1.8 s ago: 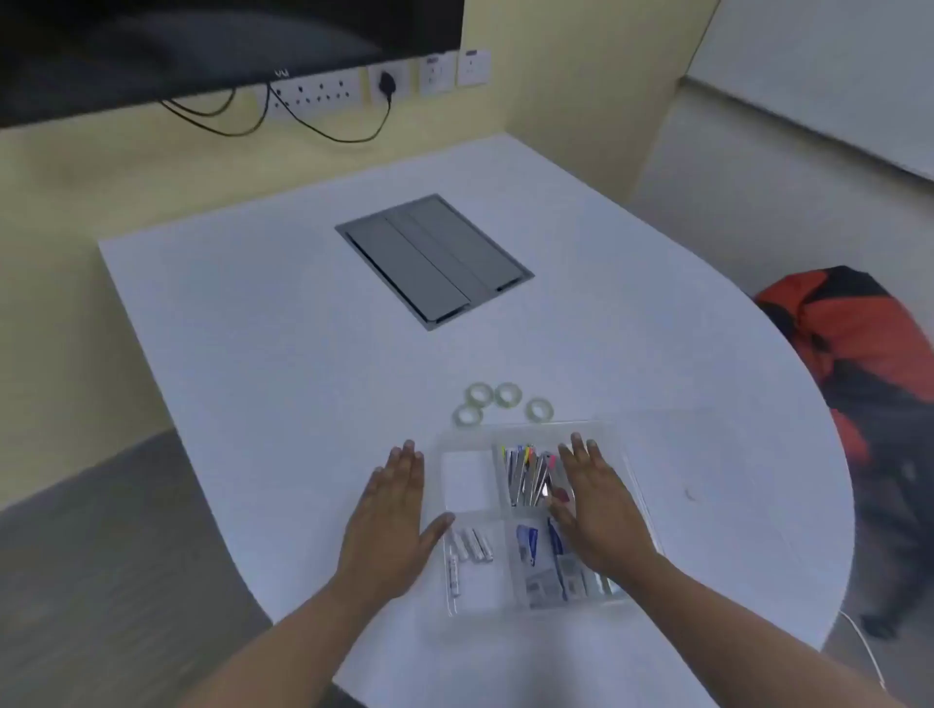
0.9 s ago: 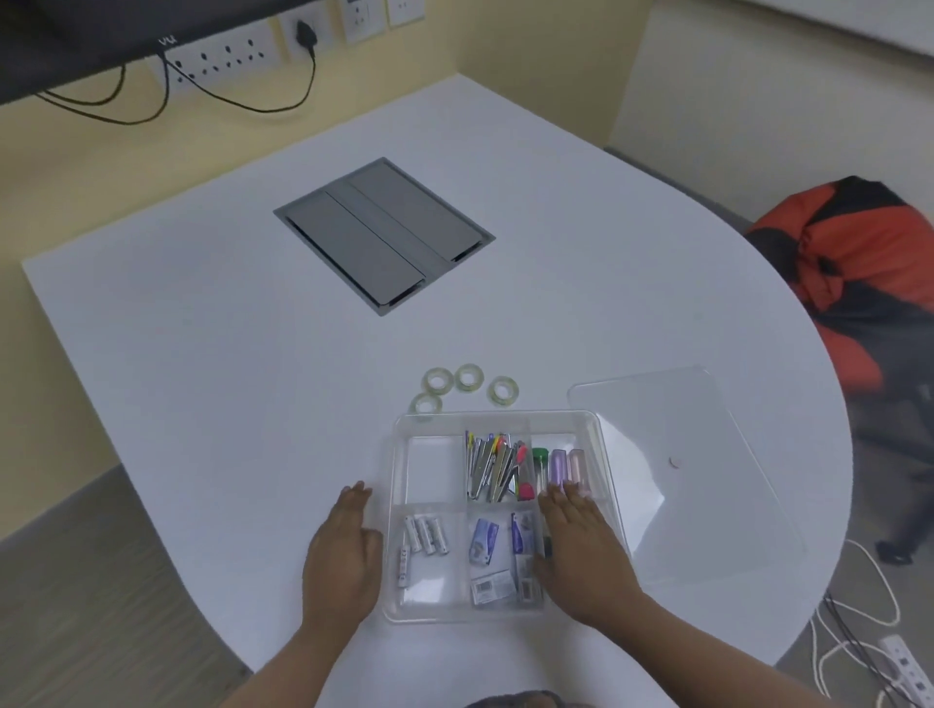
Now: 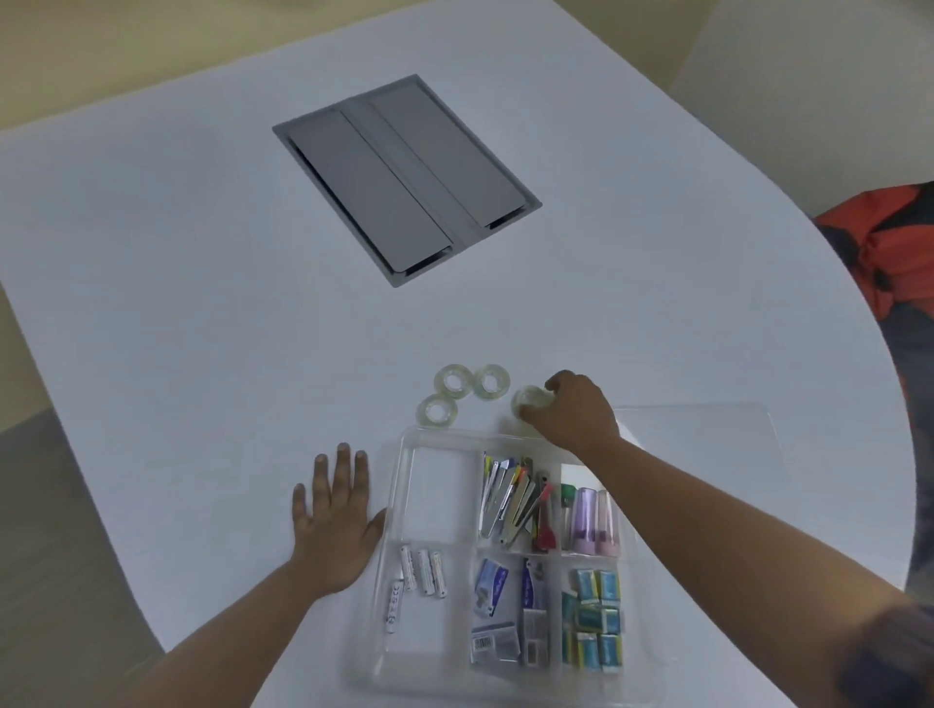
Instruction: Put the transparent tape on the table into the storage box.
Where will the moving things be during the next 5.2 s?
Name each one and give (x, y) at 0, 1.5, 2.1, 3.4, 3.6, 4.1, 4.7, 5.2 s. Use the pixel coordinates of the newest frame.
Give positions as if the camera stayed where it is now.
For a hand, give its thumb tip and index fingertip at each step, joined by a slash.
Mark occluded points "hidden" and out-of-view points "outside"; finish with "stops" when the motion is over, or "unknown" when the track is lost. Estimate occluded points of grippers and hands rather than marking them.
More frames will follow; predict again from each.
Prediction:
transparent tape roll: (531, 403) (443, 503) (439, 517) stops
transparent tape roll: (490, 381) (490, 381) (490, 381) (459, 463) (455, 484) (454, 493) stops
left hand: (385, 504)/(348, 453) (389, 511)/(354, 454) (390, 519)/(355, 455) (393, 519)/(358, 454) (393, 519)/(356, 454) (391, 519)/(357, 454) (384, 464)/(368, 443) (460, 411)/(430, 400)
right hand: (519, 405)/(548, 385) (469, 511)/(461, 513) (455, 426)/(455, 417) (454, 493)/(456, 478) (466, 521)/(461, 504) (486, 504)/(478, 481) (499, 513)/(517, 451) (502, 510)/(522, 449)

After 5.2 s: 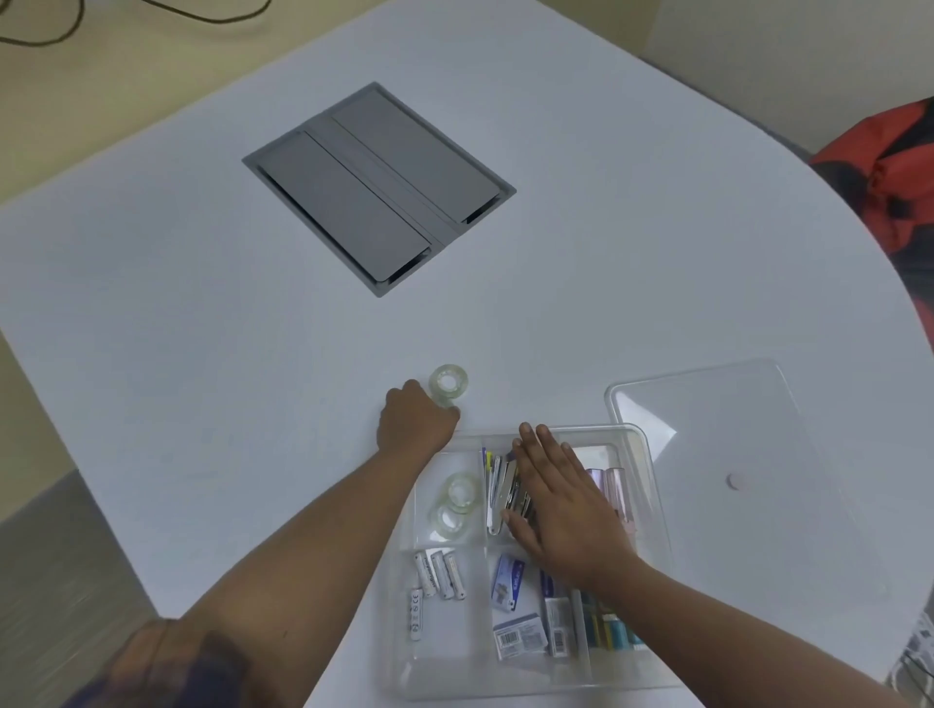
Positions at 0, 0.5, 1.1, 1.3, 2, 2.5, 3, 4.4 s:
transparent tape roll: (439, 407) (419, 391) (439, 501) (444, 498) (429, 483) stops
transparent tape roll: (448, 382) (448, 382) (448, 382) (448, 382) (450, 379) (455, 380) (439, 400) (455, 464)
left hand: (455, 410)/(425, 403) (443, 398)/(413, 375) (449, 511)/(435, 484) (452, 508)/(433, 483) (451, 393)/(434, 370) (451, 393)/(450, 359) (451, 418)/(432, 392) (367, 541)/(315, 503)
right hand: (506, 503)/(520, 439) (508, 504)/(520, 440) (506, 504)/(517, 440) (507, 505)/(517, 441) (506, 505)/(513, 444) (508, 503)/(512, 446) (507, 505)/(510, 448) (466, 498)/(470, 477)

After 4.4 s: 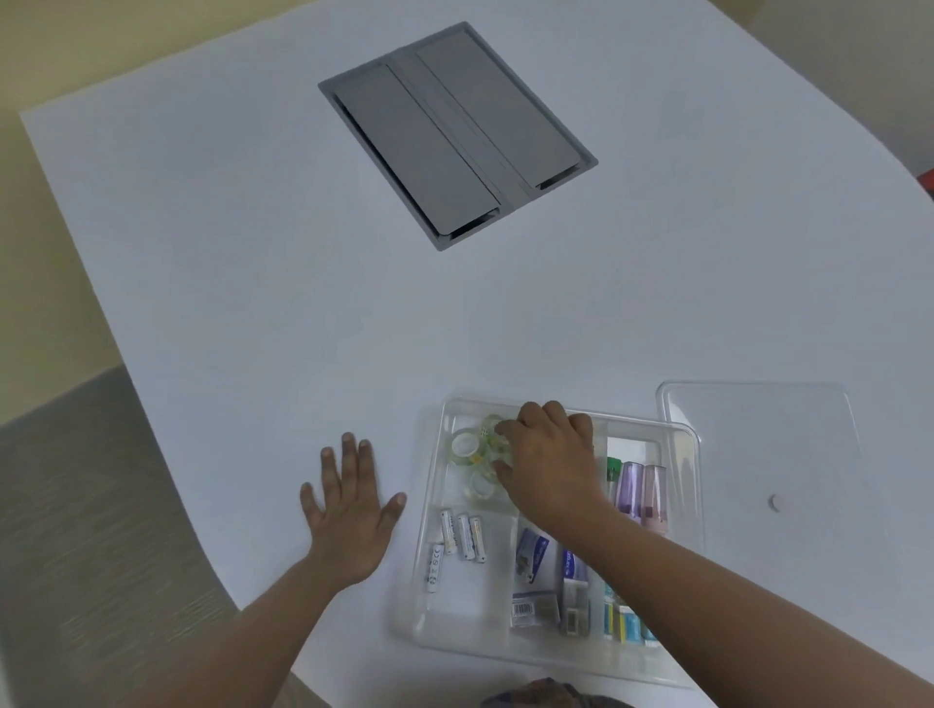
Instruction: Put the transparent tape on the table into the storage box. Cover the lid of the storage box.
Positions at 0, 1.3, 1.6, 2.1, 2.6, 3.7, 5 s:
transparent tape roll: (496, 432) (467, 431) (466, 438) (466, 424) (472, 428) stops
left hand: (397, 490)/(351, 444) (411, 506)/(362, 442) (411, 507)/(363, 441) (415, 508)/(365, 441) (418, 509)/(363, 441) (419, 512)/(364, 441) (592, 515)/(529, 412)
right hand: (503, 467)/(510, 447) (492, 457)/(479, 441) (486, 457)/(482, 458) (471, 462)/(474, 440) (489, 479)/(502, 467) (503, 494)/(483, 482) (727, 629)/(743, 561)

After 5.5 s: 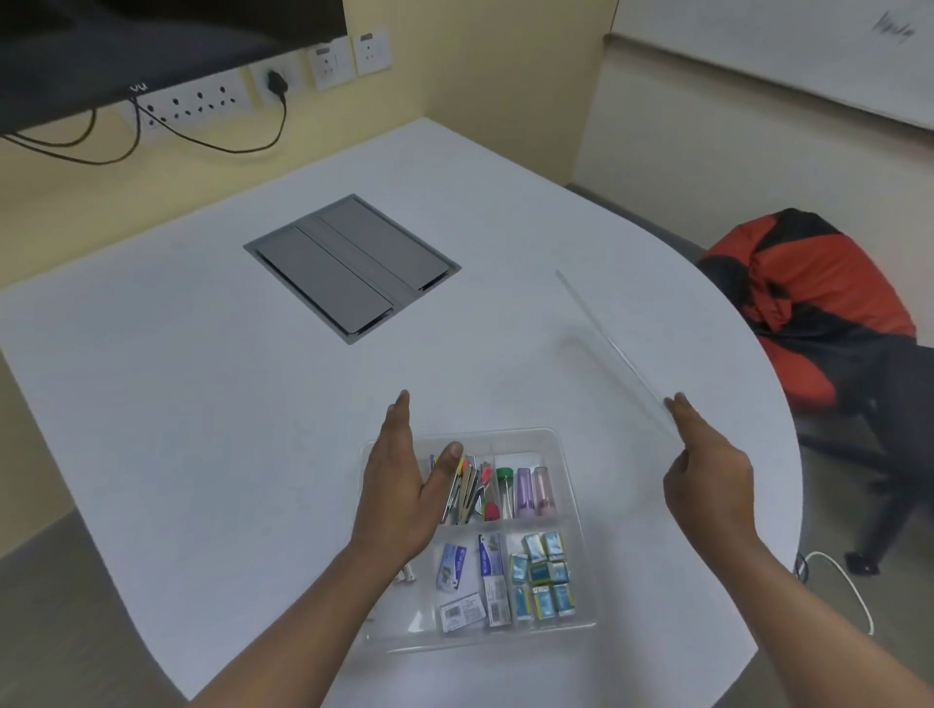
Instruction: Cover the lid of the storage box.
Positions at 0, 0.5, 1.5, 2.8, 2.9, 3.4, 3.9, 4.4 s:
clear plastic lid: (628, 365) (462, 377) (456, 472) (459, 502) (459, 495) stops
left hand: (453, 442)/(403, 389) (323, 370)/(283, 340) (353, 460)/(313, 412) (362, 489)/(365, 483) (363, 481)/(351, 469) (388, 511)/(358, 436) (391, 540)/(366, 446) (376, 623)/(377, 482)
right hand: (698, 457)/(677, 400) (601, 352)/(579, 327) (580, 458)/(582, 439) (570, 496)/(553, 494) (563, 485)/(553, 486) (533, 509)/(528, 409) (533, 548)/(519, 425) (561, 600)/(531, 460)

